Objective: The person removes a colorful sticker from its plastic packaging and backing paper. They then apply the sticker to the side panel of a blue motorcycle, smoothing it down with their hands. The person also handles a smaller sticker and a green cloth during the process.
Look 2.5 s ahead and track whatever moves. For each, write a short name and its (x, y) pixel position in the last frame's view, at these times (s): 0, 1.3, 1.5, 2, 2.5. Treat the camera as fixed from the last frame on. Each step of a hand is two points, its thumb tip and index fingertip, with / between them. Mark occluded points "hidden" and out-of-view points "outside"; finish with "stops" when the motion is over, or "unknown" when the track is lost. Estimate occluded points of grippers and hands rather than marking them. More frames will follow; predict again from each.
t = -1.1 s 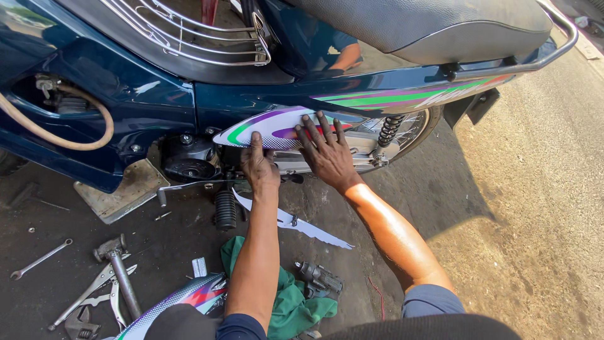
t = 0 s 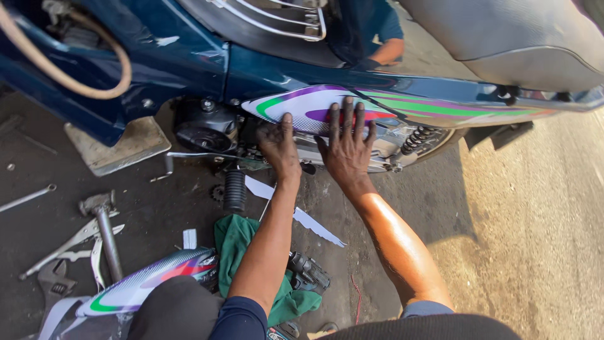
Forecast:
left hand: (288, 114)/(276, 123) (326, 140)/(311, 111) stops
right hand: (319, 137)/(334, 105) (328, 138)/(338, 106) (329, 139)/(338, 106) (327, 135)/(337, 105) (331, 134)/(340, 103)

